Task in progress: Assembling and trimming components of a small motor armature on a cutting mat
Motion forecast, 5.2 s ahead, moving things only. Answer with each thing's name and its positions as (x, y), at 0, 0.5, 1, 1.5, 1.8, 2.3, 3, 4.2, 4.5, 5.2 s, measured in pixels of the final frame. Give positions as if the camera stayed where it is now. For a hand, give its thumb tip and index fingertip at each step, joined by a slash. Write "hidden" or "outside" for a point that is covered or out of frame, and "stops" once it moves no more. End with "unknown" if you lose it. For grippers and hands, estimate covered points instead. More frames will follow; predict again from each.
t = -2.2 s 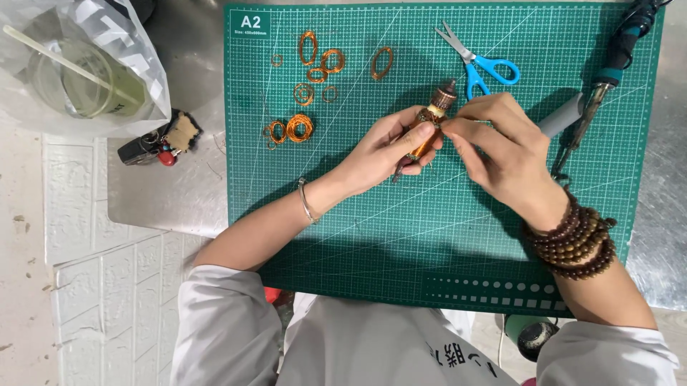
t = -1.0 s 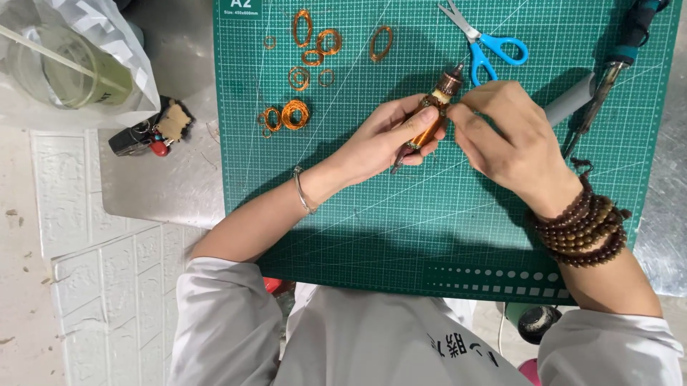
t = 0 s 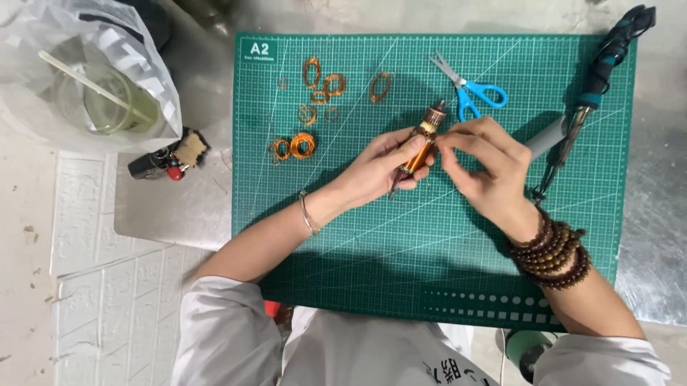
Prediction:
copper-wound motor armature: (421, 144) (420, 147) (419, 146) (420, 143) (420, 144) (420, 147) (420, 151) (413, 140) (411, 138) (406, 131)
left hand: (424, 140)/(435, 153) (424, 142)/(433, 153) (424, 140)/(434, 154) (422, 137)/(435, 150) (422, 137)/(434, 151) (424, 140)/(434, 154) (427, 146)/(432, 160) (407, 131)/(432, 141) (404, 129)/(429, 137) (416, 147)/(427, 121)
right hand: (441, 141)/(437, 142) (444, 141)/(436, 140) (440, 140)/(438, 138) (440, 139)/(438, 136) (440, 139)/(437, 137) (442, 141)/(435, 143) (442, 146)/(432, 152) (435, 159)/(428, 139) (437, 161)/(427, 138) (444, 160)/(421, 144)

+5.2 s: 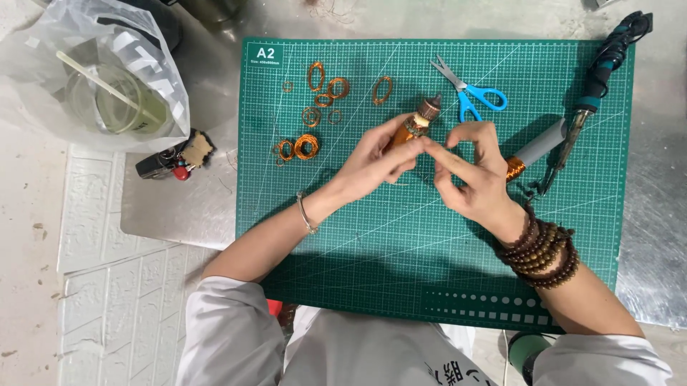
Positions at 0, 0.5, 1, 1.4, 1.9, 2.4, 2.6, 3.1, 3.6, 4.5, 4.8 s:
copper-wound motor armature: (409, 131) (411, 144) (413, 149) (414, 150) (413, 143) stops
left hand: (419, 146)/(430, 122) (426, 158)/(429, 136) (423, 166)/(422, 142) (424, 167)/(422, 144) (421, 158)/(419, 131) stops
right hand: (447, 159)/(423, 143) (460, 161)/(424, 158) (454, 168)/(427, 165) (439, 151)/(434, 125) (434, 149)/(433, 131) (435, 150)/(433, 131) (434, 151)/(430, 133) (431, 150)/(429, 136) (428, 153)/(428, 136) (428, 148)/(426, 134) (429, 147)/(428, 134)

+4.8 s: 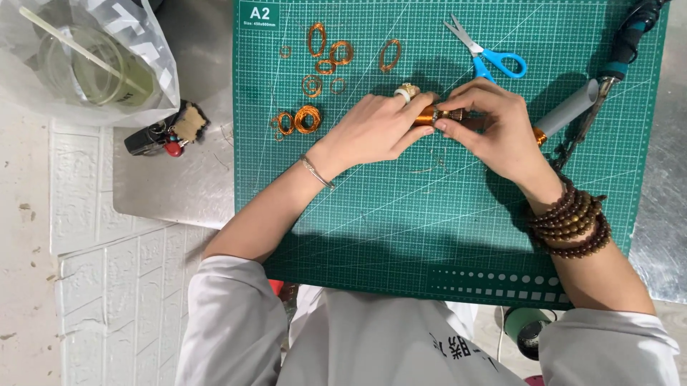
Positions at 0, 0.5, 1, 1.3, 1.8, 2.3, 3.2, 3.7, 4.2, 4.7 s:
left hand: (429, 127)/(433, 100) (428, 127)/(431, 102) (428, 115)/(431, 92) (428, 117)/(431, 94) (430, 120)/(431, 95) (430, 120)/(430, 95) (432, 123)/(438, 91) (429, 121)/(433, 94) (431, 121)/(431, 93) (437, 119)/(443, 79)
right hand: (442, 119)/(441, 105) (443, 120)/(442, 102) (442, 114)/(439, 113) (444, 113)/(440, 115) (441, 120)/(437, 120) (440, 116)/(440, 108) (440, 115)/(443, 106) (440, 114)/(442, 106) (438, 114)/(442, 103) (454, 105)/(449, 98)

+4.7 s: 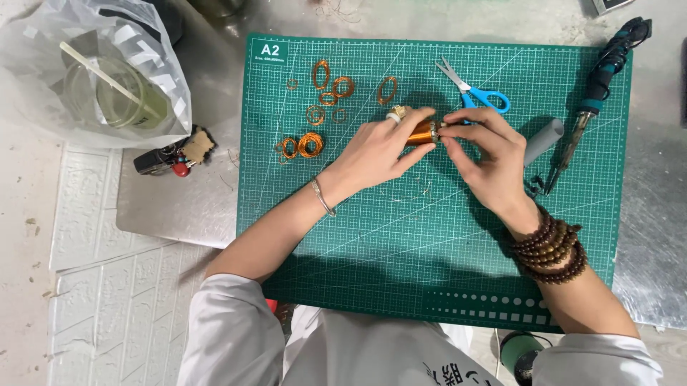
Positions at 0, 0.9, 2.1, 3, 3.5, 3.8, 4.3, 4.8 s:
copper-wound motor armature: (423, 132) (433, 141) (439, 138) (436, 137) (431, 139) (427, 135) (435, 143) (437, 149)
left hand: (430, 147)/(435, 112) (441, 153)/(442, 122) (442, 154)/(449, 127) (441, 153)/(447, 120) (434, 155)/(439, 122) (432, 145)/(438, 131) (437, 137)/(454, 149) (438, 141)/(455, 158)
right hand: (445, 134)/(441, 129) (454, 143)/(458, 133) (444, 145)/(455, 123) (442, 141)/(461, 120) (438, 144)/(453, 123) (444, 145)/(456, 103) (450, 152)/(462, 92) (453, 156)/(458, 101)

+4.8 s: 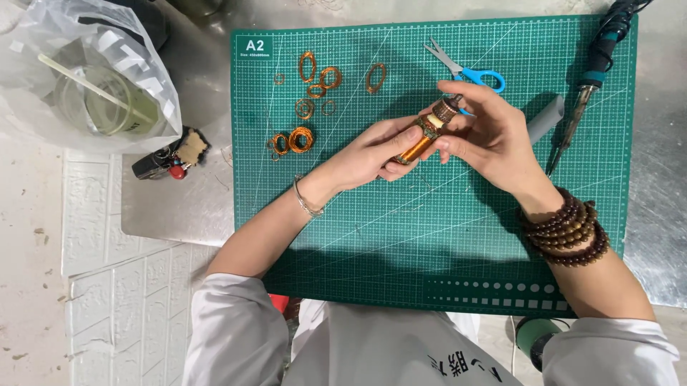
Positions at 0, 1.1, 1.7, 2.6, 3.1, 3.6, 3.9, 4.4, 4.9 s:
copper-wound motor armature: (423, 135) (420, 129) (417, 131) (415, 128) (416, 129) (416, 130) (410, 134) (411, 148) (414, 148)
left hand: (422, 127)/(441, 144) (426, 137)/(434, 128) (427, 143)/(427, 124) (423, 142)/(421, 117) (421, 145)/(421, 119) (422, 144)/(420, 119) (425, 148)/(421, 128) (414, 134)/(420, 149) (419, 139)/(422, 157)
right hand: (441, 141)/(442, 84) (434, 143)/(438, 106) (433, 144)/(438, 110) (430, 137)/(425, 114) (429, 138)/(424, 117) (432, 135)/(430, 116) (428, 139)/(425, 121) (426, 149)/(420, 132) (434, 150)/(426, 120)

